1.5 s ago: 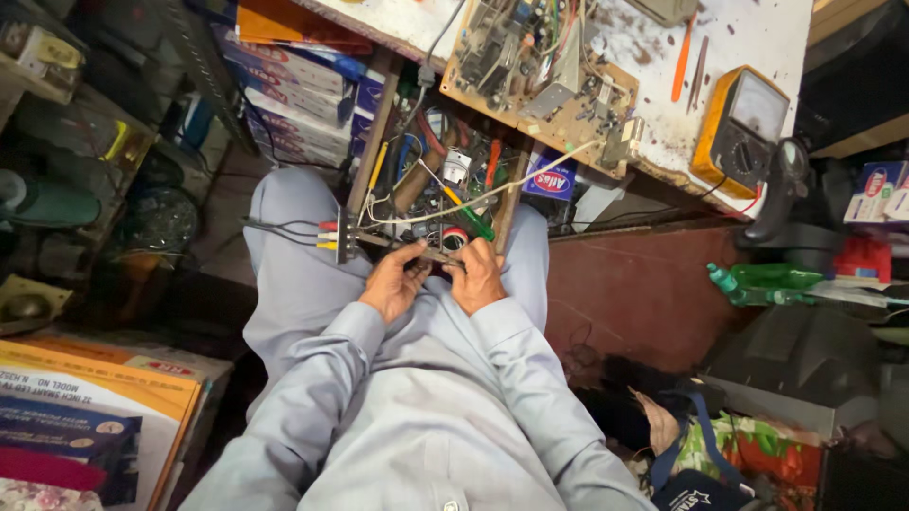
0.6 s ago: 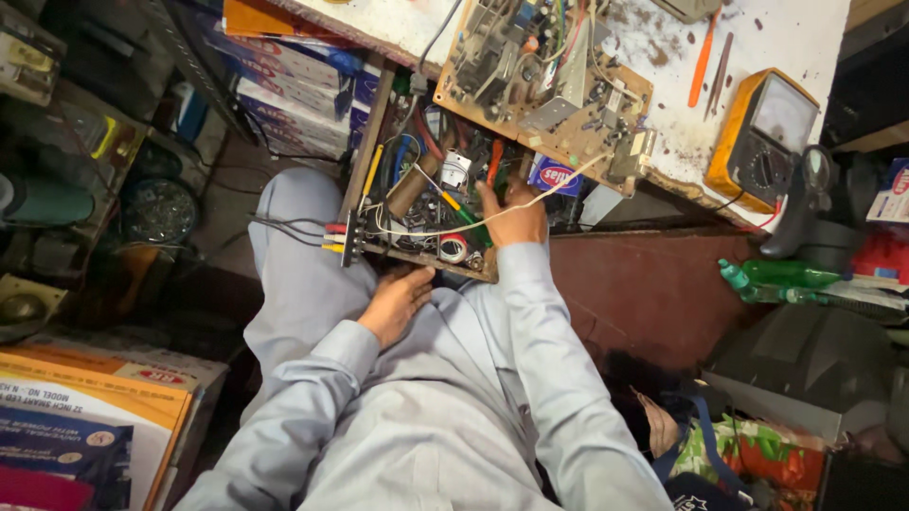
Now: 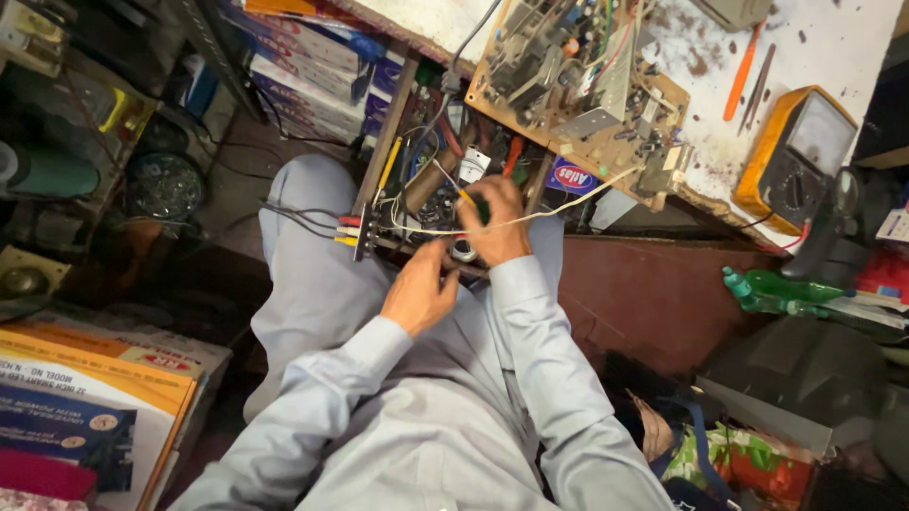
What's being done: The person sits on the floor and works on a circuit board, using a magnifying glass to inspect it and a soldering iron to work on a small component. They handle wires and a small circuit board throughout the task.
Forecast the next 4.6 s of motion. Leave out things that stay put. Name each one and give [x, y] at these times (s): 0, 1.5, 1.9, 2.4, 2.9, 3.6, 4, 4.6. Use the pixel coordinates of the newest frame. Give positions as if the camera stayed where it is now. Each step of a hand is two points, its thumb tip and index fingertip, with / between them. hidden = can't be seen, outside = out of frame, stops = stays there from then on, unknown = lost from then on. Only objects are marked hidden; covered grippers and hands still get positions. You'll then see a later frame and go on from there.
green and yellow screwdriver: [467, 197] [540, 167] stops
tapered wooden stick: [430, 179] [430, 179] [430, 179] [436, 166] [438, 159] [437, 153] [435, 160] [460, 171]
left hand: [452, 274]/[450, 245] [441, 231]/[426, 236] [434, 223]/[421, 223] [414, 215]/[397, 181] [427, 199]/[399, 170] [413, 185]/[391, 146] [418, 200]/[406, 164] [430, 224]/[417, 188]
right hand: [462, 205]/[473, 192] [505, 211]/[512, 193] [490, 213]/[512, 187] [459, 182]/[470, 130] [470, 183]/[474, 158] [480, 183]/[476, 159] [520, 176]/[527, 156] [433, 203]/[454, 177]

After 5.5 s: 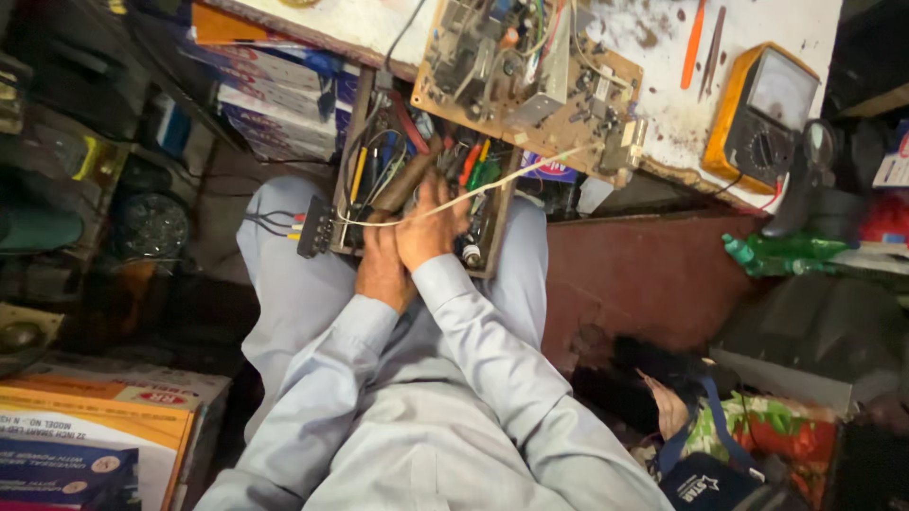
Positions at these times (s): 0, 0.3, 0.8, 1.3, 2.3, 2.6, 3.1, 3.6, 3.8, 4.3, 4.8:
green and yellow screwdriver: [481, 166] [481, 166] [481, 166] [431, 163] [438, 175] stops
small green circuit board with wires: hidden hidden hidden hidden [554, 230] [637, 272] [825, 433] outside [754, 275] [641, 273] [630, 268]
left hand: [422, 258]/[393, 215] [420, 259]/[395, 215] [429, 268]/[420, 225] [430, 264]/[424, 225] [461, 286]/[463, 257] [503, 267]/[497, 208] [581, 278]/[593, 265] [470, 284]/[478, 294] [441, 274]/[455, 281] [434, 276]/[448, 274] [384, 279]/[393, 284]
right hand: [404, 214]/[429, 172] [427, 215]/[433, 182] [450, 190]/[469, 170] [390, 188]/[430, 153] [575, 245]/[574, 244] [663, 290]/[663, 278] [829, 469]/[901, 466] outside [796, 271]/[786, 271] [665, 269]/[662, 272] [660, 273]/[654, 269]

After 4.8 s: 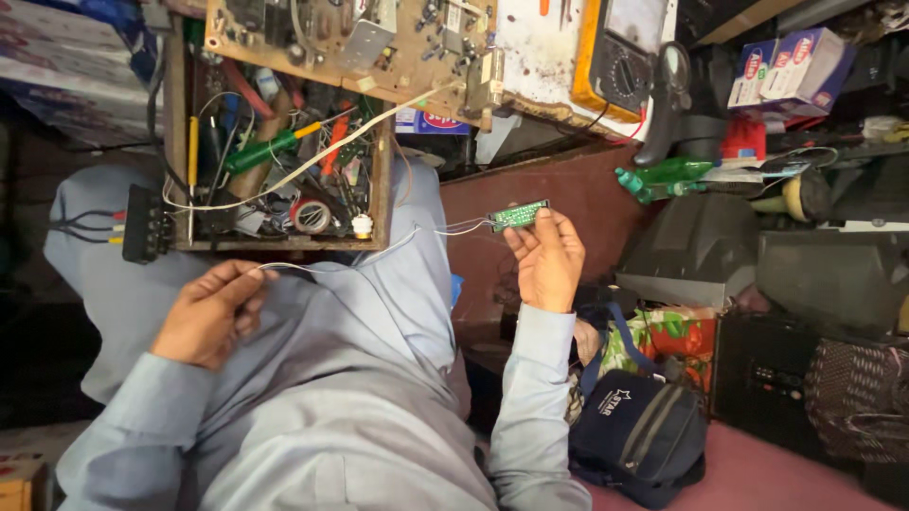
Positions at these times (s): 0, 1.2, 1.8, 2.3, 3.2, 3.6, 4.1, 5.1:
small green circuit board with wires: [520, 216] [501, 237] [368, 301] [209, 263] [242, 367] [240, 346] [244, 355] [334, 272]
left hand: [258, 275]/[270, 278] [252, 318]/[262, 336] [339, 359]/[329, 303] [199, 315]/[192, 284] [198, 382]/[214, 353] [198, 368]/[207, 345] [215, 366]/[222, 346] [317, 333]/[315, 311]
right hand: [547, 215]/[542, 213] [521, 222]/[518, 225] [409, 285]/[395, 271] [244, 390]/[219, 344] [266, 355]/[269, 345] [274, 378]/[278, 373] [269, 363]/[276, 348] [352, 258]/[334, 271]

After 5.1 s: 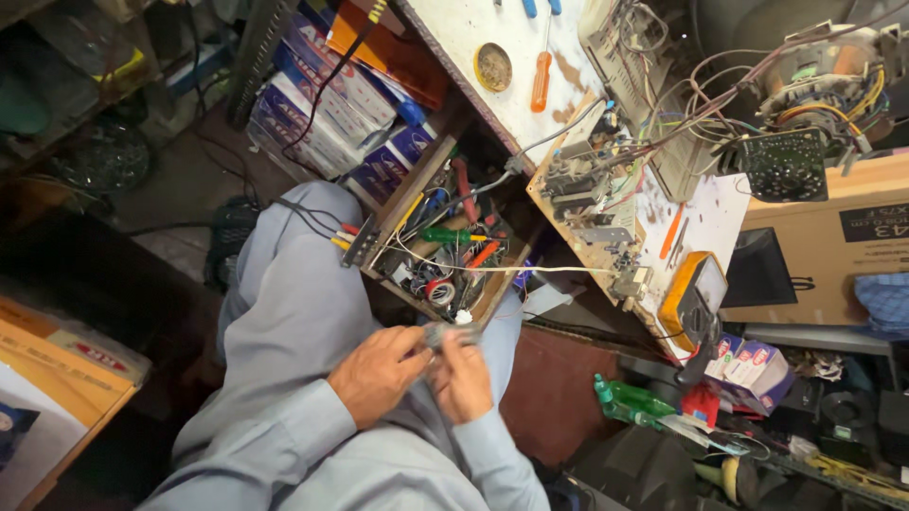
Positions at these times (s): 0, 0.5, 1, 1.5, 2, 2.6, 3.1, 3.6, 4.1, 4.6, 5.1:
green and yellow screwdriver: [463, 236] [463, 236] [463, 236] [463, 236] [463, 236] [463, 236] [503, 347] [451, 381] [429, 389] [431, 319] [446, 264]
small green circuit board with wires: hidden hidden hidden [559, 283] [613, 352] [692, 413] [649, 385] [668, 393] [598, 379] [593, 383] [561, 367]
left hand: [418, 377]/[428, 359] [409, 366]/[419, 327] [408, 356]/[418, 321] [417, 367]/[428, 344] [497, 336]/[509, 330] [473, 324]/[480, 322] [481, 364]/[468, 339] [401, 374]/[411, 377] [370, 367]/[383, 371] [388, 334]/[392, 328] [430, 296]/[425, 269]
right hand: [454, 333]/[431, 334] [524, 208]/[532, 213] [522, 187]/[517, 192] [581, 298]/[569, 307] [661, 398]/[638, 418] [758, 475]/[721, 492] [707, 431]/[684, 453] [694, 425]/[677, 429] [627, 409]/[612, 418] [626, 416]/[605, 417] [589, 404]/[569, 402]

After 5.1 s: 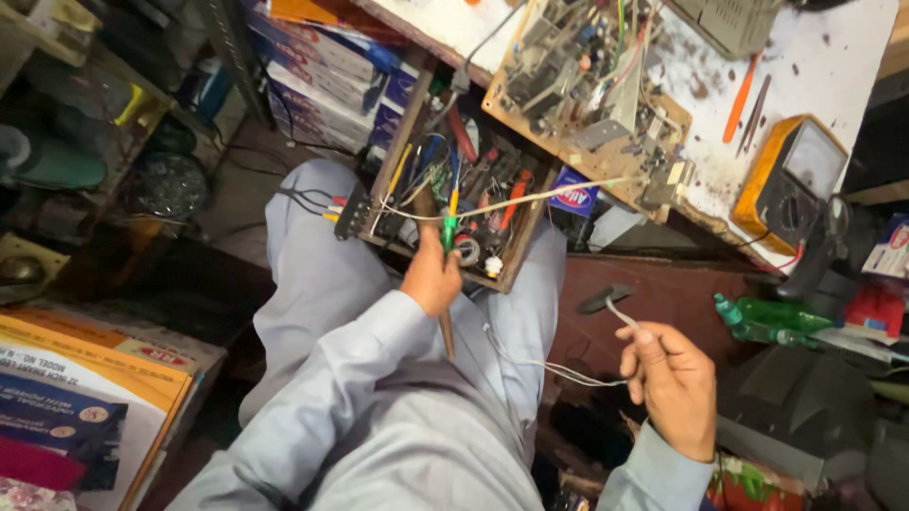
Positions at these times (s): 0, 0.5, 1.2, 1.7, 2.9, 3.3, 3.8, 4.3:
green and yellow screwdriver: [452, 216] [449, 208] [458, 195] stops
small green circuit board with wires: [605, 299] [568, 298] [567, 372] [397, 338] [468, 270] [359, 214] [419, 262] [357, 270]
left hand: [455, 252]/[445, 225] [471, 252]/[445, 211] [530, 381]/[525, 370] [411, 348]/[420, 311] [460, 248]/[461, 256] [376, 199]/[381, 198] [439, 262]/[443, 271] [359, 245]/[373, 254]
right hand: [644, 335]/[622, 336] [606, 332]/[588, 332] [558, 370]/[562, 363] [636, 342]/[643, 331] unknown

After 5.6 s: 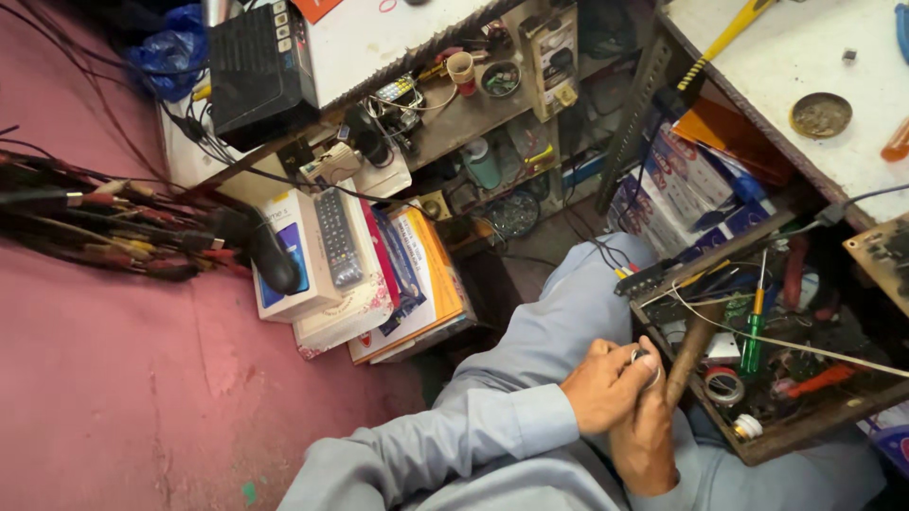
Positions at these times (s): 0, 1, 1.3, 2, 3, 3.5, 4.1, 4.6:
wooden tool drawer: [760, 334] [760, 334] [760, 334] [760, 334] [760, 334] [711, 322] [763, 367] [823, 364]
small green circuit board with wires: [642, 362] [776, 443] [798, 430] [808, 445] [787, 367] [787, 367] hidden hidden
left hand: [651, 366]/[642, 367] [635, 389]/[631, 401] [626, 392]/[630, 397] [597, 382]/[612, 384] [614, 398]/[623, 394] [614, 398]/[639, 372] [701, 391]/[713, 379] [758, 316]/[793, 297]
right hand: [619, 379]/[647, 344] [760, 420]/[739, 436] [779, 405]/[763, 406] [784, 430]/[802, 421] [669, 407]/[717, 389] [689, 407]/[735, 403] outside outside

